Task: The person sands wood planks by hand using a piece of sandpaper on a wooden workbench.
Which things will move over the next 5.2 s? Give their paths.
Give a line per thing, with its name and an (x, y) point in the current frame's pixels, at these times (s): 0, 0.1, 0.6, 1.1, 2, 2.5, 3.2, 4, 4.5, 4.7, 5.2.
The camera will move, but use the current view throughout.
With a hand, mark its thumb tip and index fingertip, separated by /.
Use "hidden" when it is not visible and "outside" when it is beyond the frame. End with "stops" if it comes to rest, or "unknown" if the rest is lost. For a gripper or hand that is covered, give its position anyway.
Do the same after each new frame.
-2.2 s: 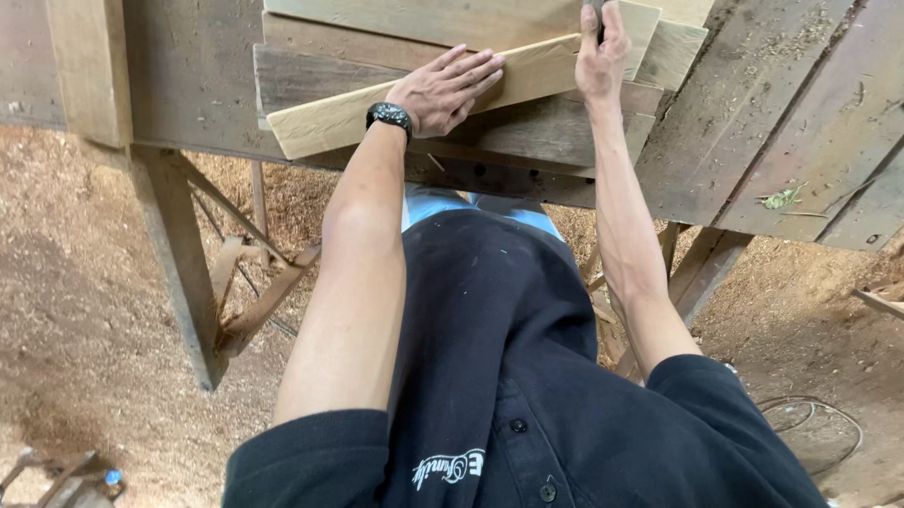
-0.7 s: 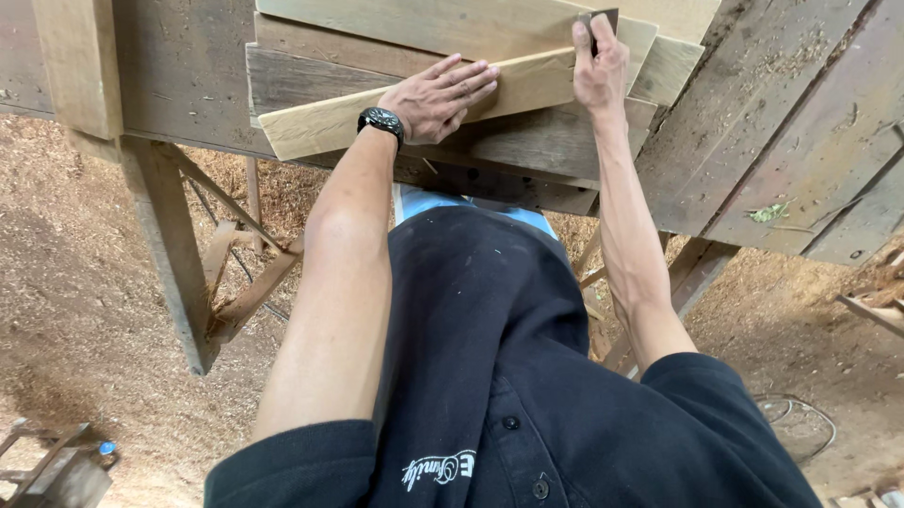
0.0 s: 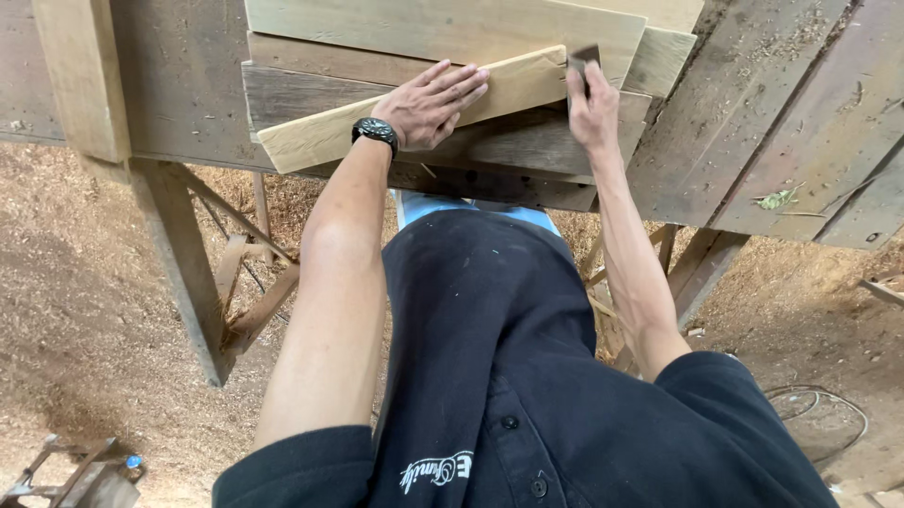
dark brown piece of sandpaper: (583, 63) (584, 72) (582, 80) (578, 77) (585, 39) (584, 41) (584, 68) (592, 26) (589, 14) (587, 72) (583, 64)
right hand: (573, 68)/(573, 73) (570, 75)/(573, 87) (569, 76)/(571, 88) (564, 73)/(569, 83) (574, 44)/(574, 54) (576, 43)/(570, 52) (570, 56)/(576, 79) (578, 30)/(577, 54) (578, 19)/(576, 42) (570, 63)/(573, 78) (563, 57)/(565, 68)

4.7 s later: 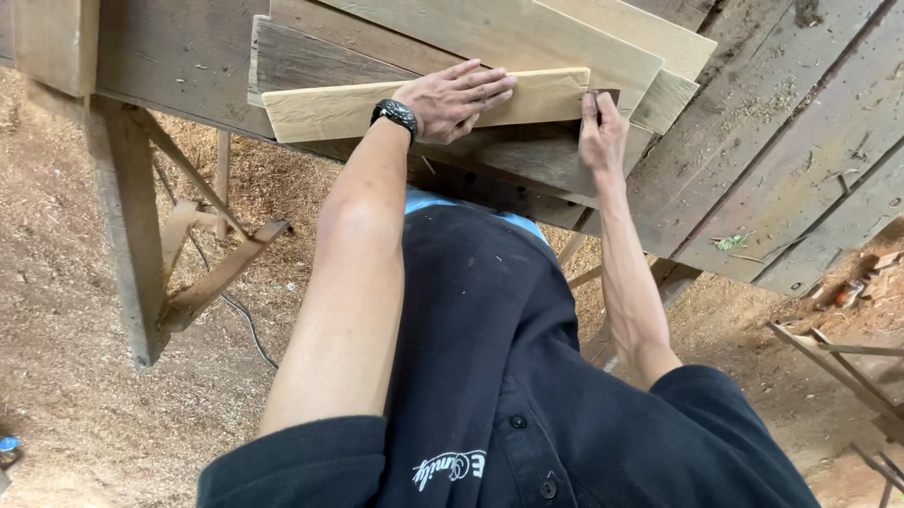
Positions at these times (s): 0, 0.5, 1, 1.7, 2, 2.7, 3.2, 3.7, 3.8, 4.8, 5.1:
dark brown piece of sandpaper: (603, 102) (604, 93) (610, 77) (611, 30) (617, 40) (603, 84) (603, 95) (605, 100) (607, 95) (599, 103) (600, 57)
right hand: (590, 89)/(589, 105) (589, 83)/(585, 93) (592, 69)/(584, 83) (590, 31)/(583, 33) (595, 39)/(585, 51) (589, 79)/(584, 96) (586, 90)/(580, 108) (587, 94)/(584, 112) (587, 82)/(583, 99) (580, 94)/(576, 112) (582, 56)/(577, 80)

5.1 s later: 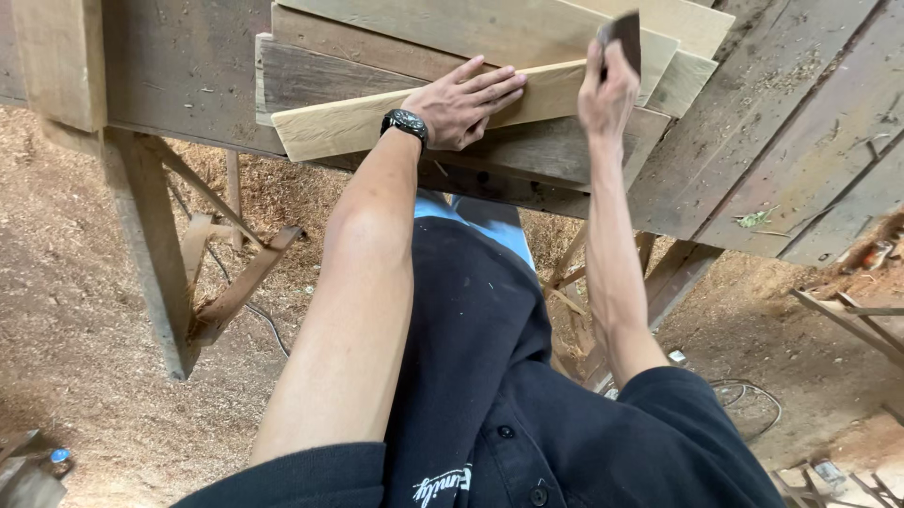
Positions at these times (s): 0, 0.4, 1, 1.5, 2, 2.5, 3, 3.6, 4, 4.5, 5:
dark brown piece of sandpaper: (621, 41) (627, 40) (611, 80) (584, 97) (591, 100) (606, 92) (609, 99) (598, 109) (587, 112) (607, 95) (621, 81)
narrow pale wooden plank: (441, 110) (443, 105) (448, 101) (444, 102) (453, 101) (453, 106) (459, 105) (453, 98) (455, 96) (453, 94) (460, 91)
left hand: (484, 120)/(523, 84) (482, 123)/(519, 86) (478, 119)/(517, 88) (475, 124)/(514, 93) (479, 126)/(517, 93) (477, 131)/(516, 98) (480, 132)/(518, 101) (480, 127)/(518, 96) stops
right hand: (601, 43)/(597, 67) (606, 42)/(596, 64) (596, 70)/(585, 95) (569, 85)/(557, 104) (581, 71)/(566, 84) (594, 69)/(579, 85) (594, 80)/(576, 94) (592, 88)/(576, 103) (582, 91)/(565, 104) (598, 70)/(578, 83) (602, 64)/(580, 80)

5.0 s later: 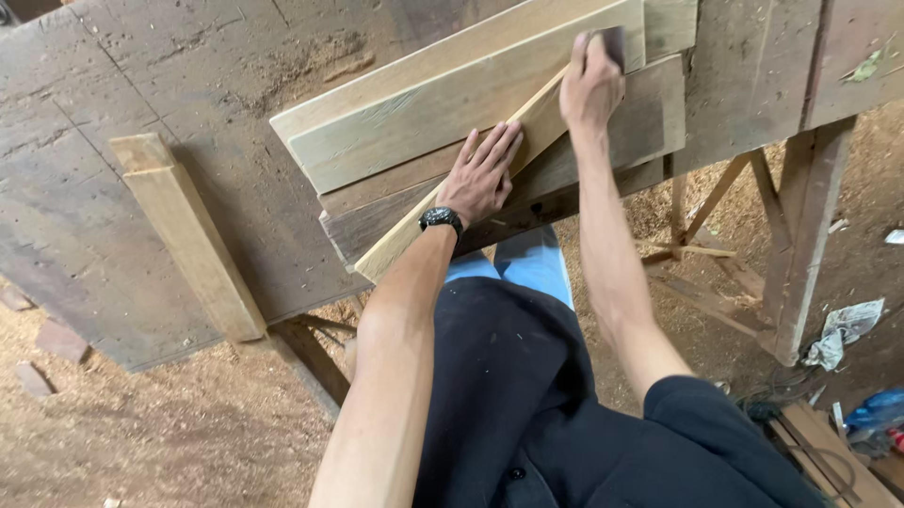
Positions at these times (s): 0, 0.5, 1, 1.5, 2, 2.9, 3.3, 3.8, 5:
dark brown piece of sandpaper: (607, 49) (585, 75) (585, 82) (589, 72) (609, 49) (611, 61) (617, 68) (627, 95) (588, 113)
narrow pale wooden plank: (469, 171) (462, 180) (463, 182) (465, 187) (470, 184) (483, 180) stops
right hand: (578, 52)/(568, 75) (558, 70)/(553, 87) (559, 78)/(557, 96) (556, 64)/(556, 82) (574, 59)/(572, 80) (584, 84)/(590, 102) (584, 86)/(587, 100) (596, 101)/(606, 118) (557, 123)/(569, 133)

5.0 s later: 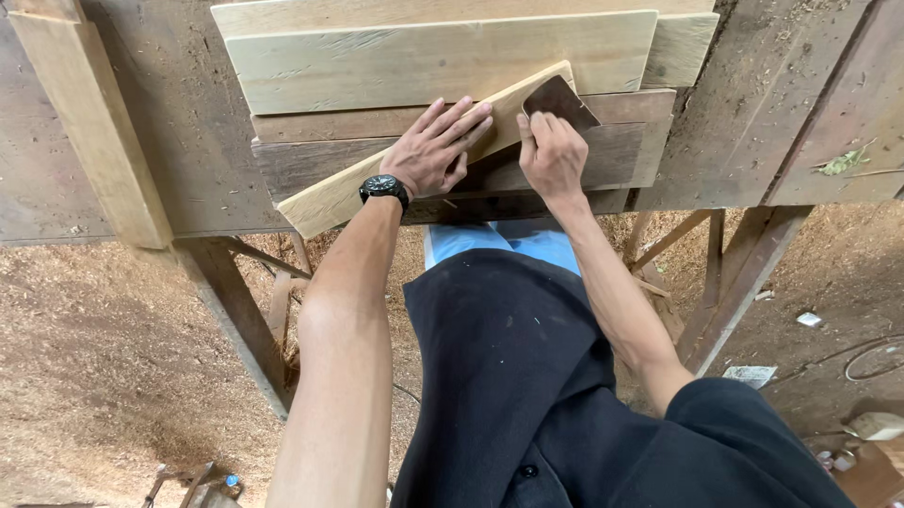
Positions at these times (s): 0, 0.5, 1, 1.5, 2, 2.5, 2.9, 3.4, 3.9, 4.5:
dark brown piece of sandpaper: (559, 104) (542, 100) (562, 82) (597, 104) (600, 102) (580, 93) (575, 95) (558, 106) (588, 78) (584, 72)
narrow pale wooden plank: (429, 148) (432, 147) (428, 144) (439, 138) (441, 135) (441, 138) (441, 135) (431, 133) stops
right hand: (524, 106)/(535, 122) (515, 94)/(521, 110) (523, 78)/(521, 101) (557, 71)/(547, 79) (571, 77)/(555, 87) (555, 95)/(535, 109) (559, 91)/(545, 94) (545, 90)/(529, 106) (567, 71)/(547, 89) (566, 70)/(551, 79)

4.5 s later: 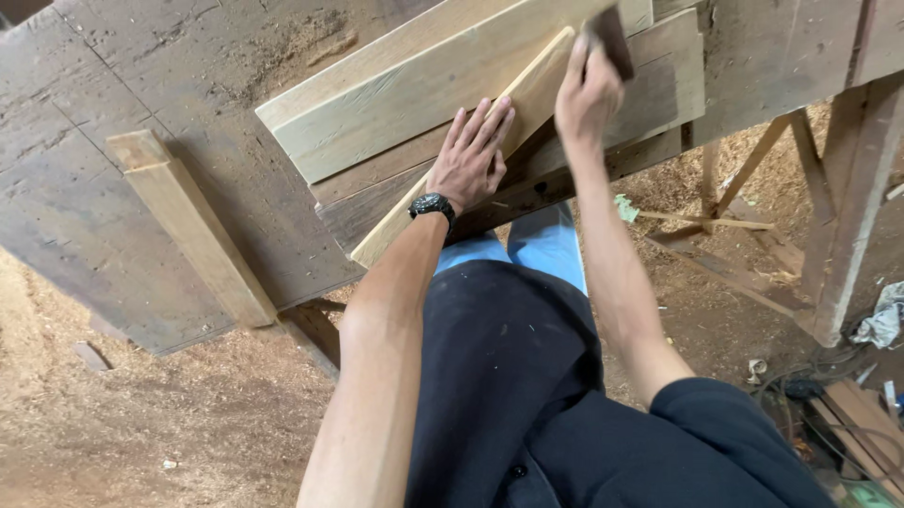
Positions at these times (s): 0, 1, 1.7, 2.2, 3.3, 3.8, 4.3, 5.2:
dark brown piece of sandpaper: (609, 41) (615, 51) (600, 70) (616, 50) (596, 65) (600, 65) (628, 49) (638, 46)
right hand: (587, 46)/(576, 60) (586, 47)/(574, 64) (575, 69)/(569, 81) (589, 38)/(578, 69) (579, 63)/(567, 64) (580, 59)/(568, 77) (609, 40)/(590, 65) (621, 52)/(594, 78)

